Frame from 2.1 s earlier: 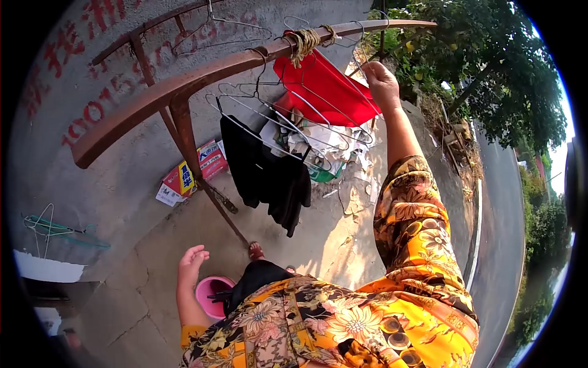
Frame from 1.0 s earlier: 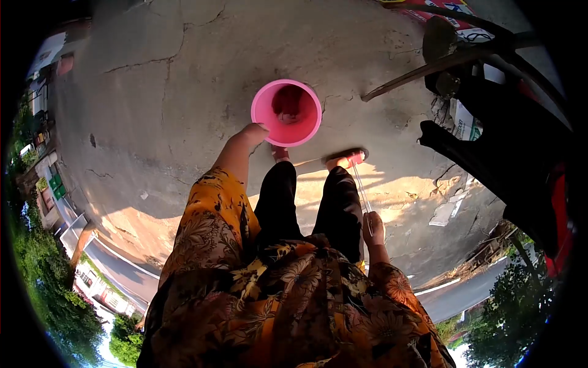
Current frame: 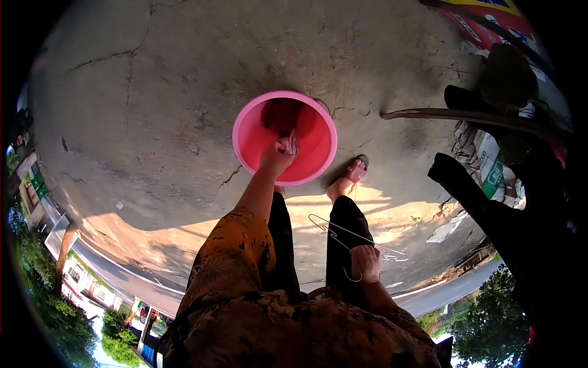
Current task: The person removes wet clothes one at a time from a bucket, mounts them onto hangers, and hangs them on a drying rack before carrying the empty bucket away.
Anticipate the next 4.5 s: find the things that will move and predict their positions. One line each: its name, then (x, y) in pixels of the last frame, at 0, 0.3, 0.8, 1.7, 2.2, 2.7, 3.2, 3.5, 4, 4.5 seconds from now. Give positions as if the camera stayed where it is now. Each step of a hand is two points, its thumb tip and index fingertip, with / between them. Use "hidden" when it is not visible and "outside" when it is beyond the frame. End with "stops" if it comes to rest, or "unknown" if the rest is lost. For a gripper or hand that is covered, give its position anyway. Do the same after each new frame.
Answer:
white hanger with green tip: (356, 243) (351, 229) hidden hidden hidden hidden hidden hidden hidden hidden
pale pink underwear: (288, 144) (293, 214) outside hidden hidden outside outside outside hidden hidden
left hand: (286, 155)/(283, 150) (265, 227)/(278, 213) outside unknown
right hand: (354, 255)/(352, 253) (359, 239)/(354, 242) unknown

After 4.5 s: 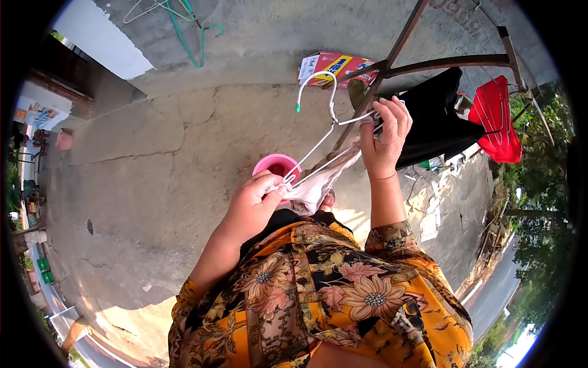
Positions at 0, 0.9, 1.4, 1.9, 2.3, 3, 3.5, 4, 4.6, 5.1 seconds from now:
white hanger with green tip: (328, 143) (248, 132) (282, 168) (291, 145) (358, 183) (480, 209) (529, 137) (530, 117) (530, 117) hidden
pale pink underwear: (320, 182) (276, 206) (325, 168) (321, 180) (316, 169) (475, 211) (544, 142) (426, 76) stops
thin gray wire hanger: hidden hidden hidden hidden hidden hidden hidden (499, 109) (505, 122) (505, 144)
left hand: (283, 188)/(283, 185) (207, 193)/(209, 188) (234, 202)/(236, 200) (248, 179)/(249, 177) (307, 184)/(310, 181) (360, 156)/(361, 147) (348, 150)/(346, 144) (338, 157)/(335, 152) (341, 156)/(339, 151) (324, 164)/(322, 159)
right hand: (372, 124)/(378, 107) (334, 186)/(331, 189) (380, 139)/(371, 136) (374, 176)/(369, 172) (376, 194)/(382, 173) (485, 202)/(482, 208) (537, 132)/(535, 133) (524, 117)/(525, 114) (514, 128)/(513, 126) (507, 150)/(508, 149)

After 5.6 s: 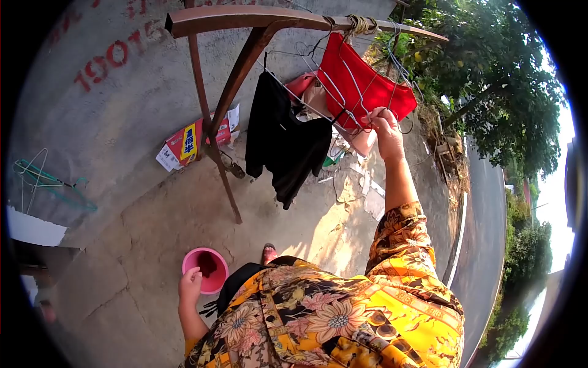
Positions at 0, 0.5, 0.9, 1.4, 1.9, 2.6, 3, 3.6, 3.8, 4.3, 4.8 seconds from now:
thin gray wire hanger: (386, 103) (398, 173) (296, 254) (266, 277) (260, 270) (149, 294) (142, 289) (149, 283) (136, 297) (161, 285) (164, 287)
dark red shirt: (207, 264) (207, 264) (207, 264) (205, 265) (208, 267) (168, 306) (152, 300) (164, 290) (158, 310) (163, 283) (141, 313)
left hand: (200, 275)/(198, 269) (198, 285)/(197, 281) (196, 290)/(197, 290) (212, 271)/(211, 269) (201, 274)/(201, 273) (145, 313)/(156, 299) (125, 321)/(129, 298) (148, 311)/(132, 295) (132, 323)/(123, 304) (143, 322)/(145, 310) (112, 348)/(107, 327)
right hand: (377, 121)/(375, 117) (422, 166)/(417, 168) (301, 242)/(309, 255) (273, 287)/(281, 284) (266, 280)/(277, 281) (165, 313)/(151, 305) (155, 314)/(147, 297) (131, 283)/(132, 284) (145, 319)/(128, 292) (139, 266)/(134, 265) (167, 307)/(157, 296)

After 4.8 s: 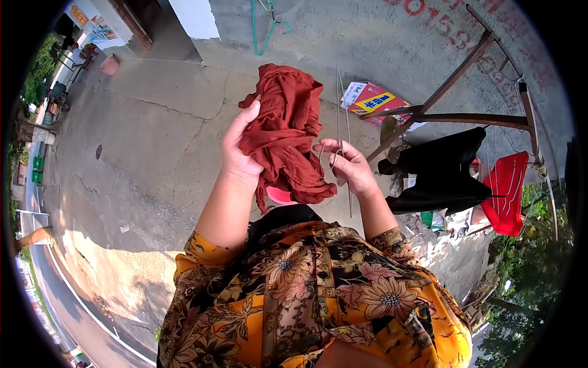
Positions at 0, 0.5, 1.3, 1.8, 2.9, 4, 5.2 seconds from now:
thin gray wire hanger: (343, 145) (330, 164) (351, 153) (351, 154) (493, 204) (431, 202) (417, 173)
dark red shirt: (287, 133) (308, 149) (297, 159) (328, 171) (401, 202) (404, 208) (374, 162)
left hand: (251, 104)/(272, 93) (274, 176)/(275, 145) (296, 123)/(301, 105) (320, 128)/(324, 106) (419, 170)/(421, 165) (400, 192)/(392, 182) (336, 99)/(340, 106)
right hand: (331, 157)/(326, 143) (340, 116)/(324, 111) (320, 195)/(321, 176) (346, 197)/(355, 179) (502, 211)/(490, 219) (439, 201)/(440, 205) (420, 178)/(419, 186)

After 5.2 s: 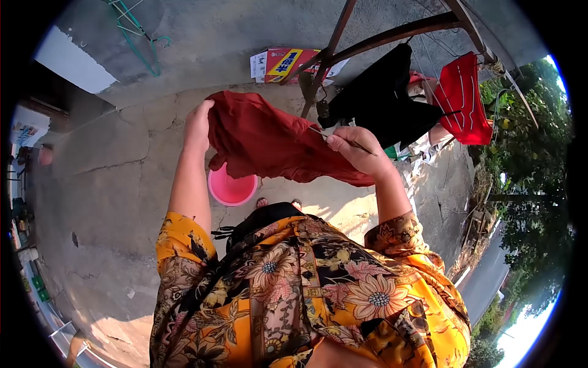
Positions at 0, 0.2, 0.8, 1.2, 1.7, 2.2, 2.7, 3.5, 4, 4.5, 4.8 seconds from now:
thin gray wire hanger: (326, 135) (317, 135) (324, 114) (318, 112) (343, 138) (379, 178) (433, 198) (512, 111) (494, 112) hidden hidden
dark red shirt: (280, 140) (268, 140) (280, 124) (297, 137) (332, 168) (340, 178) (388, 214) (477, 133) (470, 140) stops
left hand: (209, 100)/(219, 102) (201, 99)/(212, 102) (203, 80)/(210, 82) (211, 101)/(212, 94) (227, 126)/(232, 124) (218, 146)/(222, 144) (245, 148)/(248, 147) (317, 165)/(318, 162) (265, 208)/(265, 206) (255, 222)/(256, 225) (237, 231)/(247, 232)
right hand: (331, 139)/(337, 148) (318, 132)/(328, 142) (322, 109)/(330, 129) (321, 111)/(327, 121) (350, 133)/(352, 147) (390, 185)/(389, 194) (439, 199)/(440, 198) (520, 112)/(521, 113) (517, 126)/(517, 126) (376, 204)/(374, 205) (313, 194)/(318, 199)

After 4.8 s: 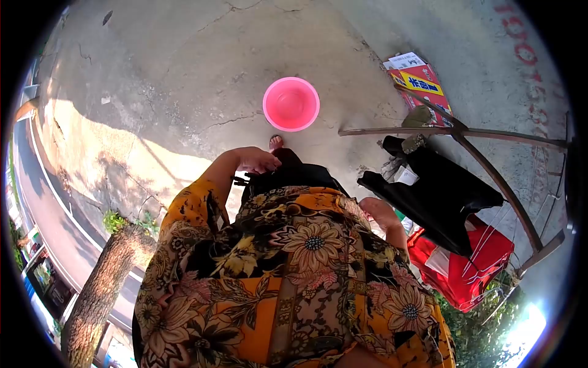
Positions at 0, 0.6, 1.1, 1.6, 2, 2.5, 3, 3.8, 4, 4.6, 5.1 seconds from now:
pink plastic bucket: (291, 104) (291, 104) (282, 109) (333, 68) (361, 10) outside outside hidden hidden hidden hidden
left hand: (276, 160)/(278, 167) (248, 249)/(250, 251) (271, 257)/(272, 257) (238, 190)/(239, 190) (212, 138)/(213, 139) (146, 31)/(150, 34) (142, 1)/(145, 2) outside outside unknown
right hand: (363, 204)/(360, 209) (347, 127)/(349, 130) (304, 102)/(308, 99) (361, 78)/(365, 82) (346, 13)/(346, 20) outside outside unknown

